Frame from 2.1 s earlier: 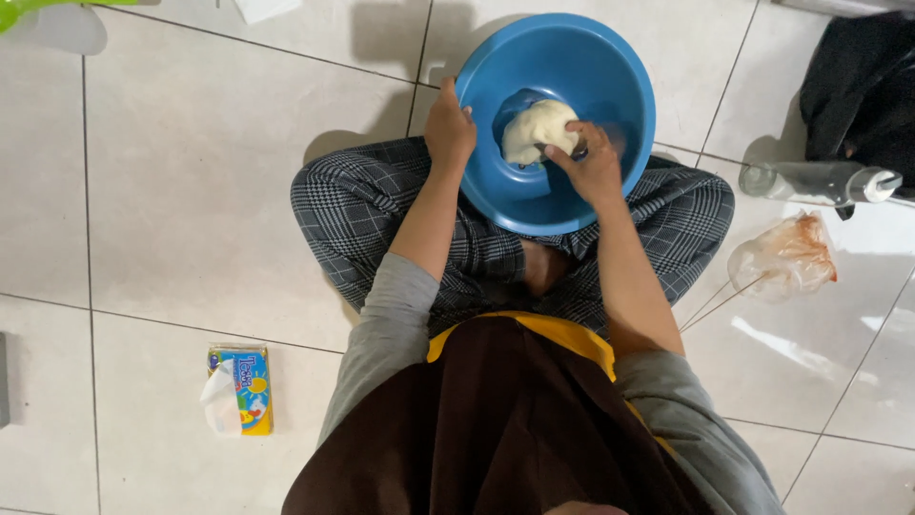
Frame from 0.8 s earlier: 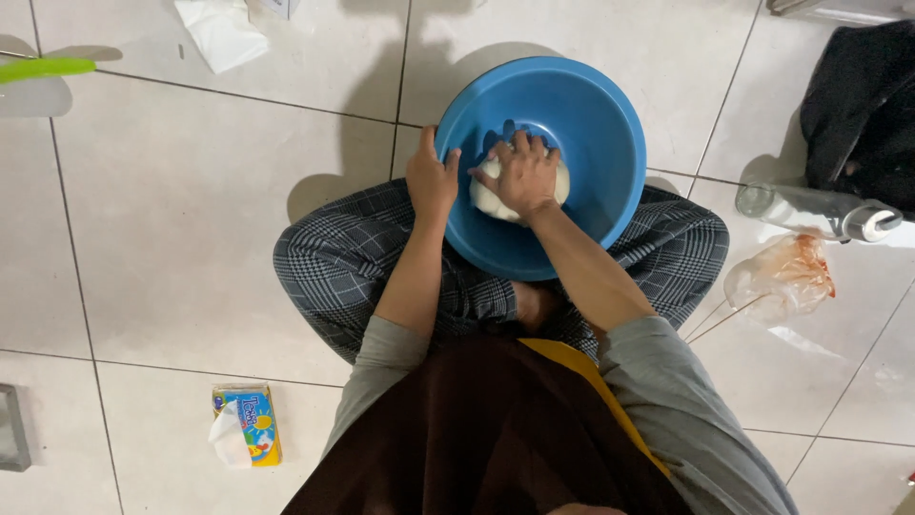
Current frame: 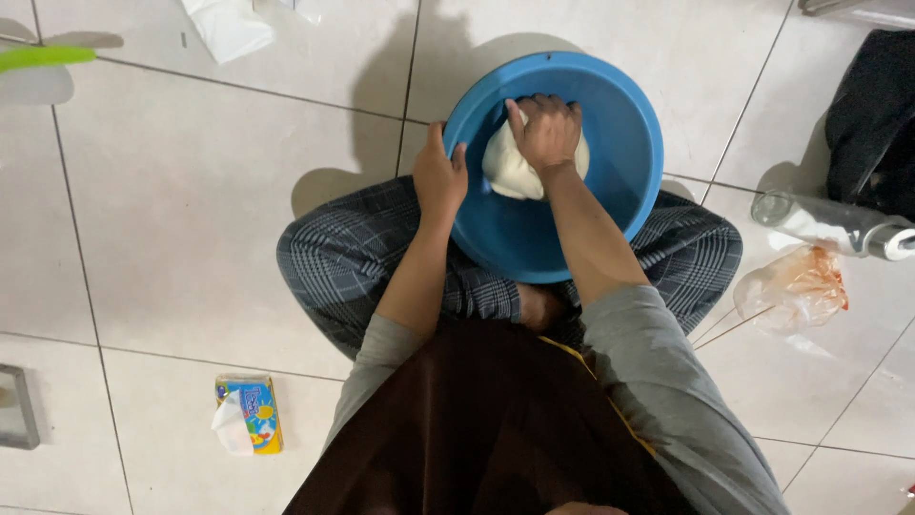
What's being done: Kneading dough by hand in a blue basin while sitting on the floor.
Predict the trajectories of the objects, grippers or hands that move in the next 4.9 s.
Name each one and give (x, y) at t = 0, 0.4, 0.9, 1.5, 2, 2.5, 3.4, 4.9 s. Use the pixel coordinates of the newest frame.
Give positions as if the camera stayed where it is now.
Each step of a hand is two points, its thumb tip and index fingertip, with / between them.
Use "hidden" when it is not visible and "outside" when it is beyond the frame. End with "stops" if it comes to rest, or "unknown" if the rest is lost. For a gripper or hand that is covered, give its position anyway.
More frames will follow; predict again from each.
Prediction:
white dough ball: (526, 160) (532, 167) (522, 200) (556, 152) (526, 184) (526, 192) (553, 193) (540, 177)
blue plastic basin: (552, 166) (556, 156) (553, 144) stops
left hand: (460, 142)/(446, 127) (461, 137)/(450, 116) (459, 120)/(441, 99) (458, 120)/(438, 97) (456, 128)/(446, 110) (457, 131)/(449, 111) (464, 128)/(449, 106) (455, 124)/(436, 102)
right hand: (507, 102)/(518, 111) (503, 132)/(518, 115) (530, 213)/(532, 177) (555, 169)/(577, 165) (580, 168)/(570, 161) (487, 205)/(498, 183) (538, 220)/(548, 197) (513, 154)/(525, 140)

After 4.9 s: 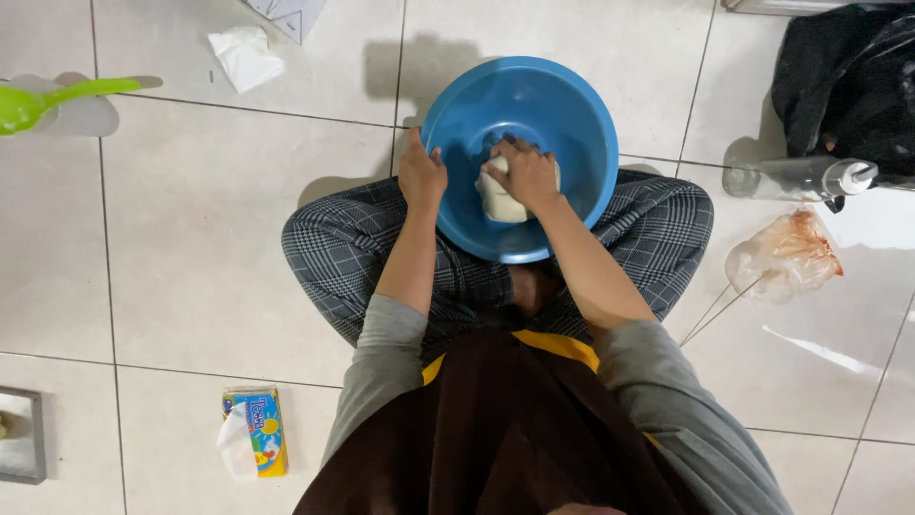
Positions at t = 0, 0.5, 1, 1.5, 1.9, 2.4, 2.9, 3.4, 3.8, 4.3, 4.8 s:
white dough ball: (512, 187) (519, 193) (516, 169) (494, 183) (476, 198) (480, 178) (479, 169) (483, 159) (487, 161) (494, 187) (503, 150)
blue plastic basin: (518, 159) (514, 154) (516, 152) (514, 155) (515, 152) (514, 150) (514, 155) (516, 157) (517, 153) (512, 138) (511, 136)
left hand: (433, 148)/(416, 130) (428, 142)/(414, 123) (430, 140)/(416, 121) (430, 142)/(412, 124) (432, 142)/(413, 124) (435, 140)/(422, 126) (435, 143)/(420, 131) (434, 143)/(421, 128) (435, 142)/(419, 123) (427, 137)/(407, 113) (425, 137)/(407, 111)
right hand: (485, 168)/(495, 156) (520, 187)/(526, 169) (513, 197)/(521, 196) (514, 111)/(500, 129) (459, 218)/(462, 190) (457, 185)/(466, 158) (456, 153)/(466, 129) (463, 125)/(478, 112) (473, 127)/(490, 114) (499, 188)/(512, 172) (518, 168)/(536, 160)

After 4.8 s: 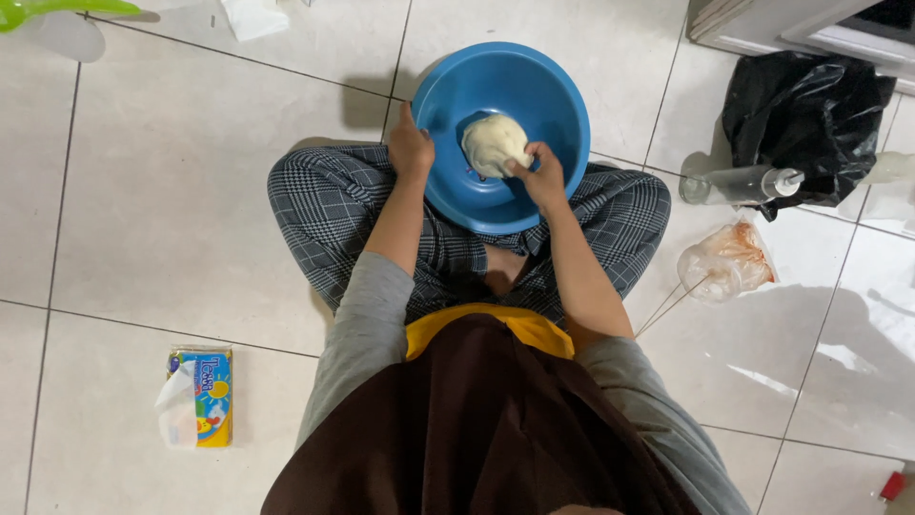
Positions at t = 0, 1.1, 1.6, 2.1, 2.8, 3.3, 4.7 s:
white dough ball: (495, 145) (484, 176) (492, 180) (491, 180) (488, 184) (497, 175) (479, 172)
blue plastic basin: (500, 137) (496, 154) (499, 155) (499, 174) stops
left hand: (421, 129)/(405, 103) (421, 144)/(408, 123) (427, 144)/(412, 127) (423, 163)/(411, 144) (425, 160)/(407, 138) (422, 163)/(404, 138) (424, 161)/(413, 137)
right hand: (507, 162)/(524, 157) (473, 194)/(485, 184) (454, 186)/(462, 166) (451, 156)/(468, 149) (481, 185)/(480, 153) (507, 184)/(522, 175) (455, 184)/(453, 151)

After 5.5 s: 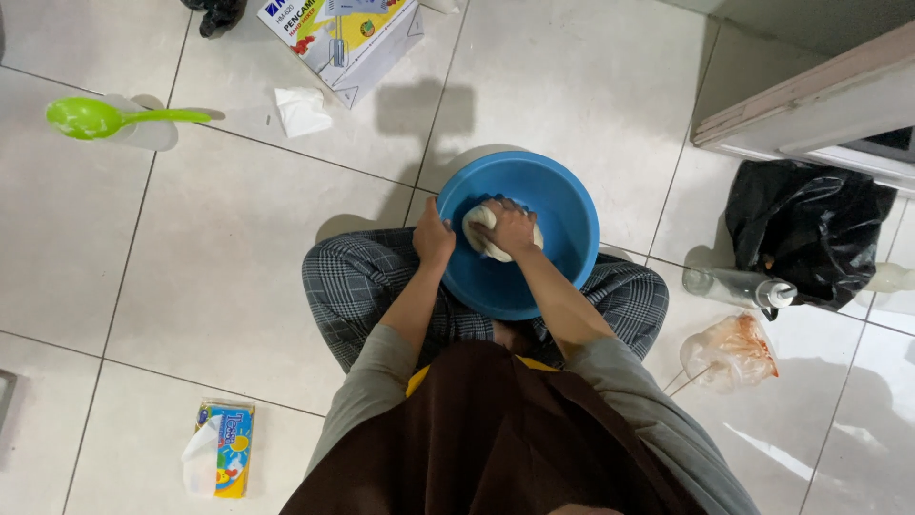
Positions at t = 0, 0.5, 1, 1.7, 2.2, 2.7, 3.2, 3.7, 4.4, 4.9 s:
white dough ball: (496, 230) (502, 261) (506, 233) (496, 253) (492, 250) (500, 238) (503, 243) (502, 274) (507, 251) (503, 251)
right hand: (471, 227)/(485, 205) (494, 289)/(496, 269) (514, 250)/(533, 241) (474, 263)/(474, 253) (464, 251)/(475, 239) (474, 203)/(485, 204) (483, 224)/(493, 209) (509, 288)/(513, 270) (499, 296)/(494, 292) (491, 212)/(502, 217)

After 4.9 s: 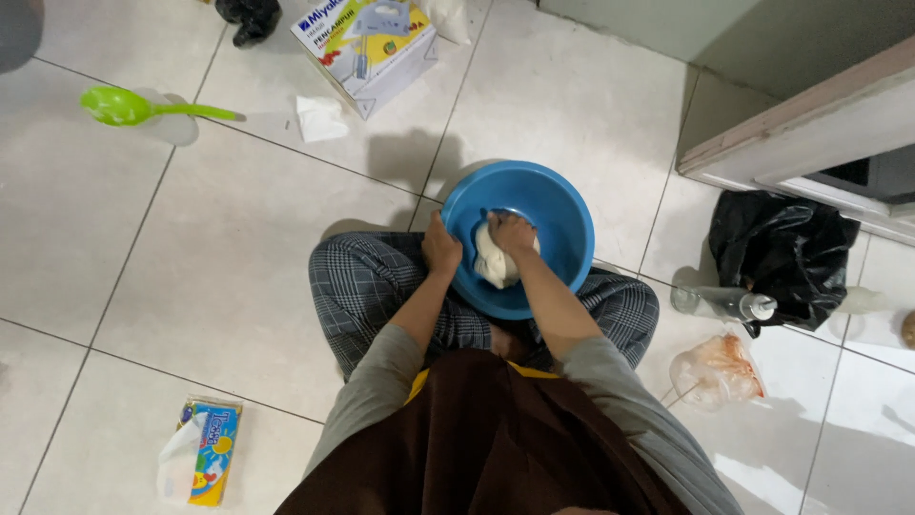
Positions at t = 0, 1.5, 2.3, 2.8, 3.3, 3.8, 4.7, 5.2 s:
white dough ball: (499, 253) (509, 253) (500, 273) (509, 213) (499, 234) (498, 251) (493, 261) (492, 244)
right hand: (489, 214)/(498, 222) (482, 213)/(495, 214) (503, 277)/(505, 261) (503, 247)/(500, 227) (517, 196)/(517, 196) (500, 222)/(514, 228) (461, 257)/(476, 237) (465, 227)/(487, 203)

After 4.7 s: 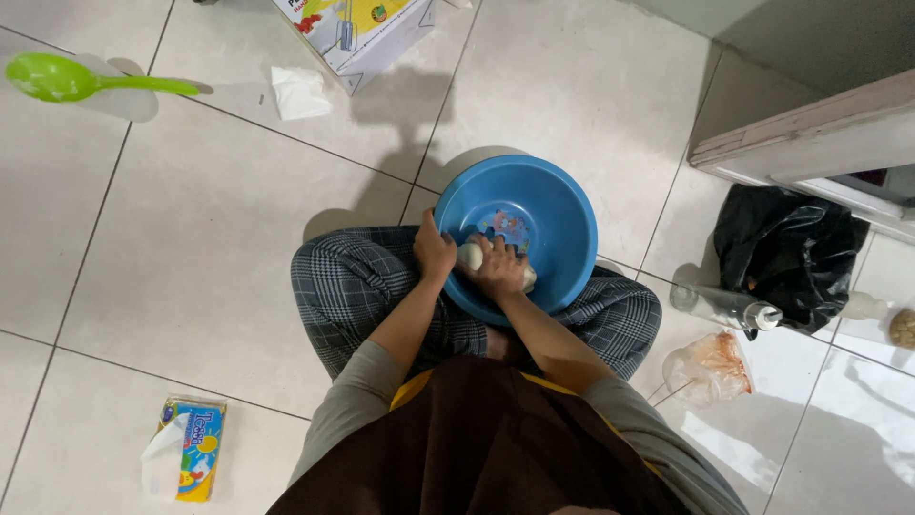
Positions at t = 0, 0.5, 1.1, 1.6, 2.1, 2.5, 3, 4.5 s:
white dough ball: (493, 266) (492, 249) (499, 245) (500, 249) (497, 269) (497, 282) (500, 265) (501, 281)
right hand: (460, 261)/(476, 240) (465, 230)/(489, 204) (489, 201)/(495, 204) (499, 228)/(492, 215) (480, 288)/(502, 258) (465, 288)/(493, 271) (464, 243)/(476, 243) (480, 301)/(488, 265)

